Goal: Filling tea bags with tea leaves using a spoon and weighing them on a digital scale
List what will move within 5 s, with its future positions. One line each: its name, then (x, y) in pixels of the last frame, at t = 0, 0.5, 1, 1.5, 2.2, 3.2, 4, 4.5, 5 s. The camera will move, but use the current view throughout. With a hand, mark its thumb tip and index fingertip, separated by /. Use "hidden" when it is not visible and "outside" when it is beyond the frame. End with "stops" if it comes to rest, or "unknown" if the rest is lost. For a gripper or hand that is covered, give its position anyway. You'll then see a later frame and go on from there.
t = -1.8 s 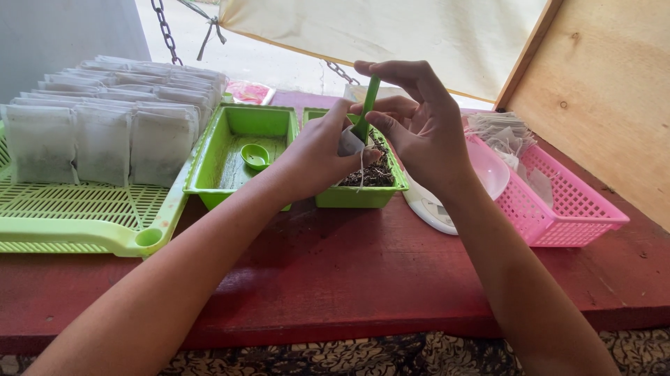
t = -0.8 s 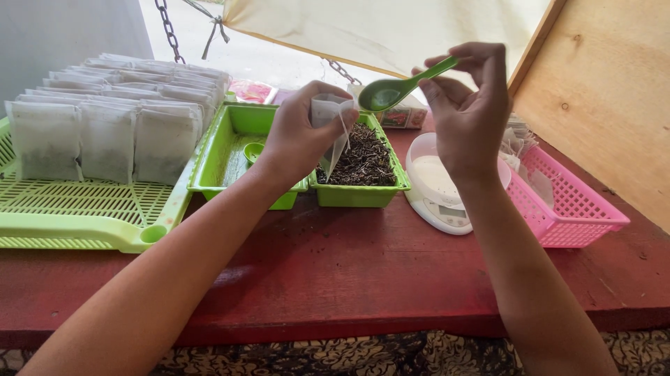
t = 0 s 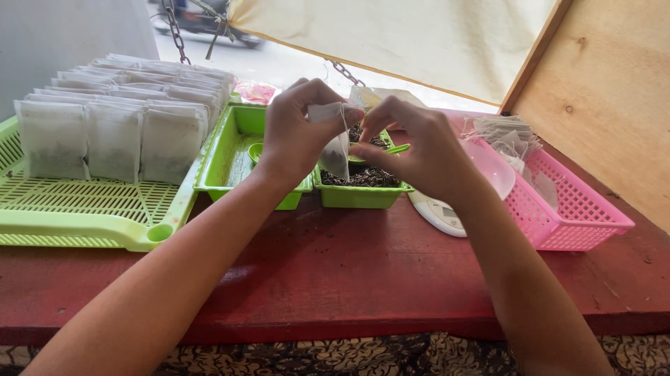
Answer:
white drawstring tea bag: (333, 139) (353, 107) (368, 102) (374, 101) (378, 89) (386, 103) (371, 105) (361, 108) (374, 93)
left hand: (359, 109)/(346, 105) (352, 90)/(338, 73) (363, 119)/(361, 107) (358, 114)/(355, 108) (368, 122)/(364, 110) (375, 116)/(369, 103) (354, 109)/(354, 112) (359, 113)/(353, 107) (361, 119)/(355, 112)
right hand: (351, 154)/(363, 130) (366, 129)/(373, 124) (370, 121)/(378, 115) (374, 120)/(375, 109) (385, 103)/(392, 105) (374, 115)/(386, 108) (369, 122)/(372, 121) (358, 136)/(365, 122) (372, 117)/(383, 107)

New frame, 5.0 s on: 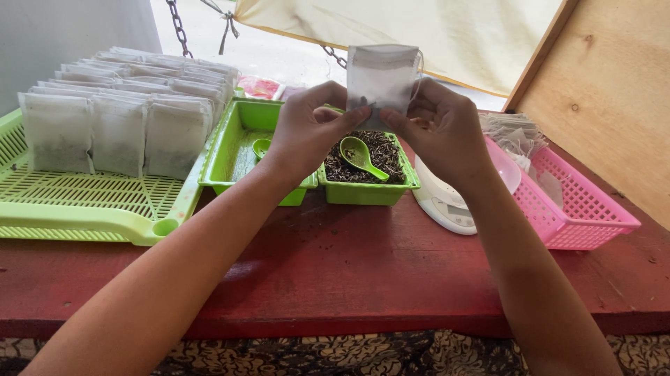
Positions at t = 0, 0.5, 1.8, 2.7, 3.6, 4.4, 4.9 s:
white drawstring tea bag: (381, 88) (394, 88) (383, 93) (370, 96) (371, 115) (380, 119) (428, 126)
left hand: (367, 115)/(361, 108) (382, 124)/(375, 106) (372, 128)/(368, 111) (373, 114)/(369, 104) (366, 116)/(366, 113) (370, 110)/(368, 101) (422, 125)/(417, 118)
right hand: (379, 112)/(390, 102) (380, 112)/(393, 98) (382, 110)/(385, 107) (375, 121)/(379, 120) (372, 120)/(373, 121) (383, 104)/(383, 114) (434, 125)/(474, 87)

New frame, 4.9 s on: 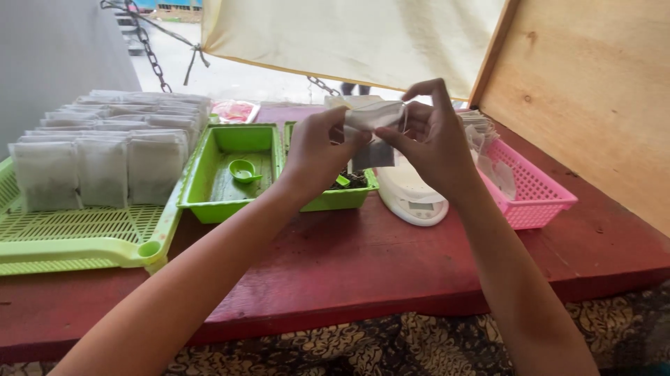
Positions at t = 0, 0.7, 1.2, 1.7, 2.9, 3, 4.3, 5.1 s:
white drawstring tea bag: (373, 134) (428, 163) (426, 179) (424, 185) (423, 171) stops
left hand: (369, 133)/(364, 127) (421, 152)/(420, 144) (429, 157)/(421, 159) (422, 165)/(420, 165) (408, 139)/(403, 143) (407, 140)/(404, 144) (411, 152)/(409, 152) (407, 155)/(406, 160)
right hand: (375, 133)/(403, 98) (438, 152)/(432, 154) (436, 147)/(437, 156) (430, 153)/(437, 175) (452, 132)/(453, 142) (449, 133)/(453, 143) (448, 122)/(436, 161) (441, 128)/(434, 164)

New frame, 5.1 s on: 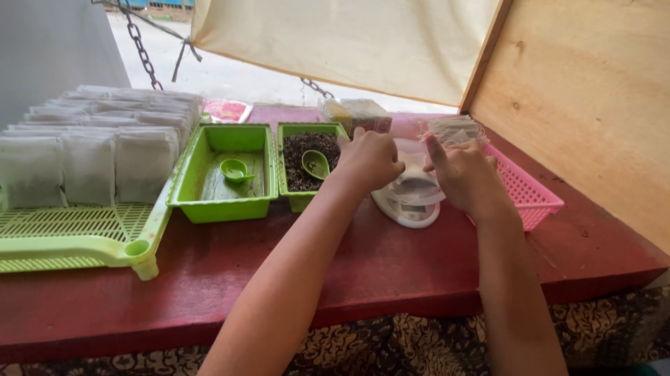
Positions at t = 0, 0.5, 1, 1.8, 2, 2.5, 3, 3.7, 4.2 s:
white drawstring tea bag: (412, 180) (424, 146) (390, 113) (99, 132) (107, 159) (122, 180) (133, 179) stops
left hand: (396, 161)/(396, 166) (418, 142)/(418, 136) (376, 123)/(370, 107) (74, 137)/(64, 139) (77, 161)/(77, 147) (87, 186)/(98, 179) (95, 157)/(65, 171) (89, 158)/(83, 185) (383, 148)/(380, 150)
right hand: (429, 135)/(423, 171) (434, 133)/(457, 115) (391, 112)/(411, 85) (119, 134)/(126, 133) (130, 146)/(125, 148) (137, 168)/(146, 170) (111, 136)/(118, 100) (118, 167)/(145, 180) (477, 143)/(474, 140)

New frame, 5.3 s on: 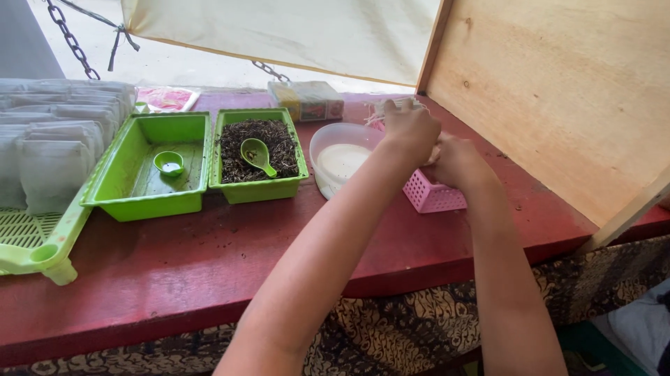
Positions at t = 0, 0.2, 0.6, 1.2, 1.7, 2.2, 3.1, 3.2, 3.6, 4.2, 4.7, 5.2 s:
white drawstring tea bag: hidden (434, 137) (369, 102) (241, 127) (231, 110) (229, 129) (238, 138) (240, 141) (233, 149) (235, 129) (238, 135) (236, 135)
left hand: (427, 142)/(426, 134) (422, 124)/(421, 124) (345, 90)/(346, 96) (225, 108)/(219, 120) (213, 79)/(216, 97) (190, 92)/(193, 105) (238, 124)/(231, 136) (239, 130)/(234, 137) (224, 118)/(234, 141) (255, 143)/(243, 85) (262, 164)/(237, 110) (261, 160)/(240, 109)
right hand: (420, 170)/(428, 148) (416, 154)/(446, 123) (410, 83)/(420, 68) (260, 115)/(255, 84) (255, 118)/(253, 91) (257, 120)/(255, 116) (250, 133)/(249, 128) (251, 133)/(253, 121) (255, 136)/(239, 133) (262, 129)/(255, 114) (257, 137)/(244, 125) (246, 136)/(239, 129)

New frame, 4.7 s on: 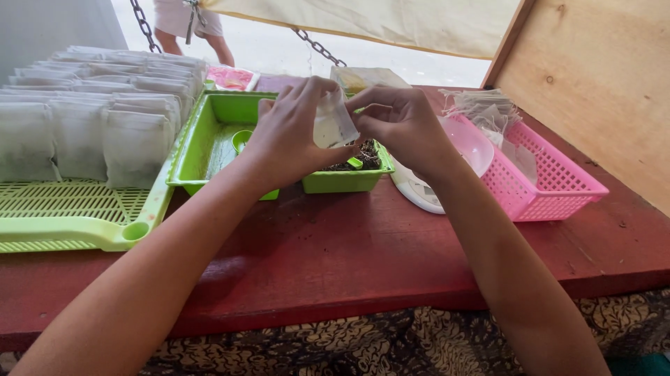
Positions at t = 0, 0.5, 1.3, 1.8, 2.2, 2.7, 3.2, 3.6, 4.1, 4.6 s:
green plastic spoon: (354, 162) (354, 162) (354, 162) (354, 162) (355, 128) (367, 93) (356, 115) (356, 121) (357, 125) (359, 129)
white drawstring tea bag: (333, 119) (332, 119) (332, 118) (302, 95) (307, 105) (312, 110) stops
left hand: (357, 153)/(336, 91) (351, 148)/(337, 91) (346, 147)/(339, 98) (310, 111)/(305, 64) (314, 124)/(304, 80) (321, 125)/(310, 94) (319, 129)/(307, 105) stops
right hand: (352, 122)/(341, 108) (345, 120)/(340, 113) (343, 117)/(337, 109) (339, 169)/(342, 155) (354, 141)/(359, 137) (378, 102)/(377, 98) (363, 116)/(361, 115) (367, 105)/(367, 111) (370, 107)/(369, 110) (367, 104)/(364, 109)

